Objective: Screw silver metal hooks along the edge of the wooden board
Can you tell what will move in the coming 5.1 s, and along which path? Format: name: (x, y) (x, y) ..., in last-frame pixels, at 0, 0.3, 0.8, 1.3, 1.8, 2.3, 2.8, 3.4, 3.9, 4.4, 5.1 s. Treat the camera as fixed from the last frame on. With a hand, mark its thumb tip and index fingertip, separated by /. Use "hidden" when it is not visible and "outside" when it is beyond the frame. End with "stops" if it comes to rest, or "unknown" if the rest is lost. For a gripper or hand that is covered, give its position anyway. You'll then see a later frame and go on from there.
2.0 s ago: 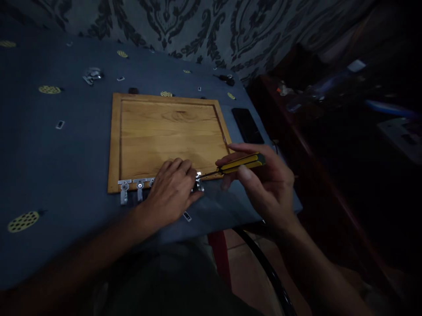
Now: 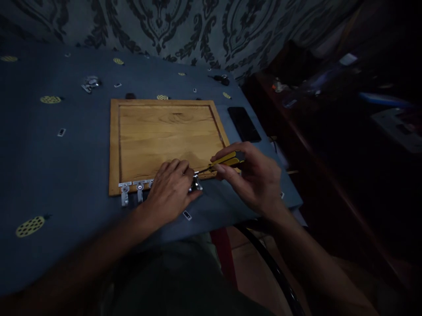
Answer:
yellow and black screwdriver: (220, 162) (219, 163) (220, 163) (237, 167) (231, 166) (229, 167) (227, 166) (232, 166) (228, 165) (228, 165) (242, 165)
right hand: (210, 164)/(215, 162) (205, 164)/(215, 165) (209, 164)/(217, 164) (232, 164)/(233, 163) (224, 162)/(227, 164) (220, 166)/(224, 157) (219, 165)/(224, 160) (232, 159)/(229, 158) (226, 160)/(225, 158) (220, 165)/(223, 159) (243, 159)/(240, 159)

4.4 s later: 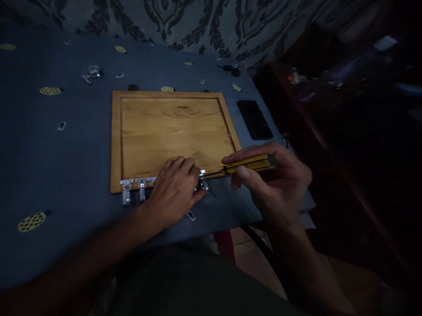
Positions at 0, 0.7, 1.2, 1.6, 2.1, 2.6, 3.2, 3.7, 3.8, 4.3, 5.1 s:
yellow and black screwdriver: (240, 166) (258, 167) (251, 167) (243, 165) (239, 168) (261, 165) (245, 166) (246, 168) (245, 167) (255, 171) (242, 171)
right hand: (231, 166)/(235, 159) (260, 160)/(254, 159) (253, 161)/(250, 160) (247, 164)/(244, 149) (240, 166)/(241, 157) (272, 158)/(262, 154) (246, 161)/(242, 159) (235, 162)/(246, 163) (233, 163)/(242, 162) (259, 162)/(247, 162) (240, 166)/(232, 165)

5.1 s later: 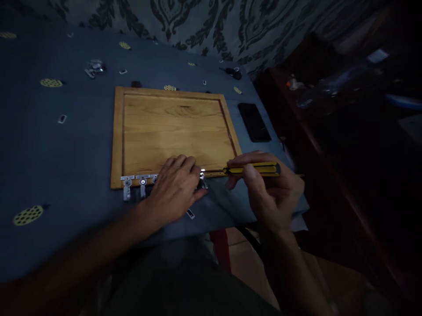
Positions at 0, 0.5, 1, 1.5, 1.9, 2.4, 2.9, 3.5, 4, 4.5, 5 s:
yellow and black screwdriver: (243, 170) (253, 171) (248, 166) (244, 165) (241, 166) (259, 167) (249, 164) (264, 168) (265, 170) (245, 165) (251, 162)
left hand: (202, 188)/(196, 177) (202, 189)/(195, 177) (202, 188)/(196, 176) (203, 188)/(196, 176) (202, 188)/(196, 176) (200, 187)/(195, 176) (200, 187)/(195, 177) (199, 186)/(195, 176) (199, 187)/(195, 176) (199, 187)/(195, 176) (269, 168)/(266, 149)
right hand: (242, 165)/(234, 164) (255, 162)/(243, 164) (249, 165)/(243, 156) (243, 162)/(241, 155) (236, 164)/(238, 159) (262, 163)/(259, 160) (248, 160)/(247, 158) (255, 163)/(261, 165) (263, 162)/(260, 163) (237, 158)/(242, 166) (240, 162)/(239, 169)

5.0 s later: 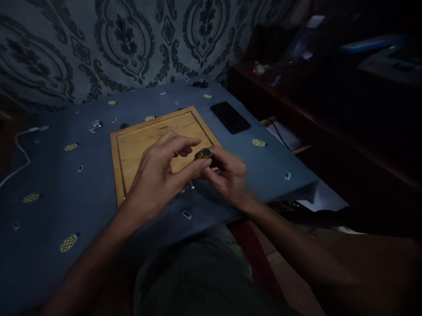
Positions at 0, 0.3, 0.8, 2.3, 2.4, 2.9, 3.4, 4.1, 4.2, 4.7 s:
yellow and black screwdriver: (204, 157) (203, 156) (200, 152) (185, 151) (184, 151) (187, 153) (189, 153) (193, 152) (193, 152) (196, 151)
left hand: (205, 159)/(202, 146) (212, 156)/(210, 157) (209, 153)/(205, 151) (189, 151)/(189, 145) (187, 152)/(188, 147) (190, 154)/(192, 150) (191, 156)/(194, 149) (190, 156)/(202, 142) (190, 156)/(202, 142) (197, 154)/(209, 139)
right hand: (194, 160)/(199, 165) (192, 170)/(196, 166) (190, 193)/(187, 179) (189, 194)/(185, 180) (189, 194)/(185, 179) (188, 194)/(185, 181) (188, 193)/(184, 180) (188, 193)/(186, 180) stops

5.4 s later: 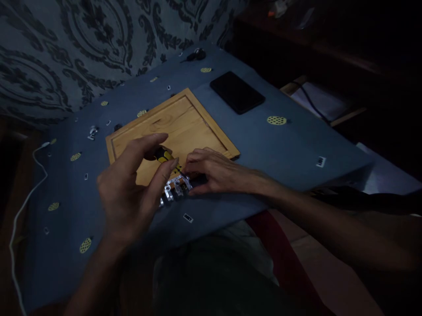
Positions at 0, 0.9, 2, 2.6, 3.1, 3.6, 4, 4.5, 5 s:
yellow and black screwdriver: (167, 157) (167, 160) hidden (169, 160) (172, 161) (163, 161) (166, 164) (169, 165) (171, 166)

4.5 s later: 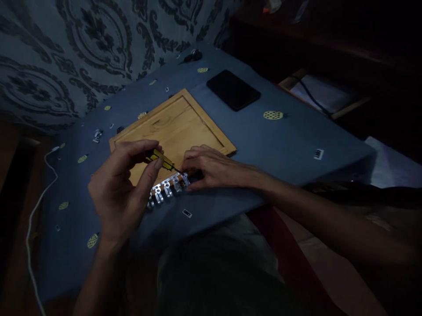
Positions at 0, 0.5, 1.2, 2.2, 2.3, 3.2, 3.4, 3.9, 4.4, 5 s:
yellow and black screwdriver: (162, 160) (163, 161) (161, 164) (162, 163) (162, 164) (161, 160) (150, 158) (163, 161) (164, 163) (169, 160)
left hand: (162, 160)/(158, 143) (163, 160)/(164, 146) (160, 160)/(166, 150) (162, 164)/(167, 148) (165, 162)/(169, 150) (159, 156)/(153, 138) (141, 148)/(129, 133) (164, 157)/(158, 141) (163, 157)/(161, 146) (173, 160)/(169, 146)

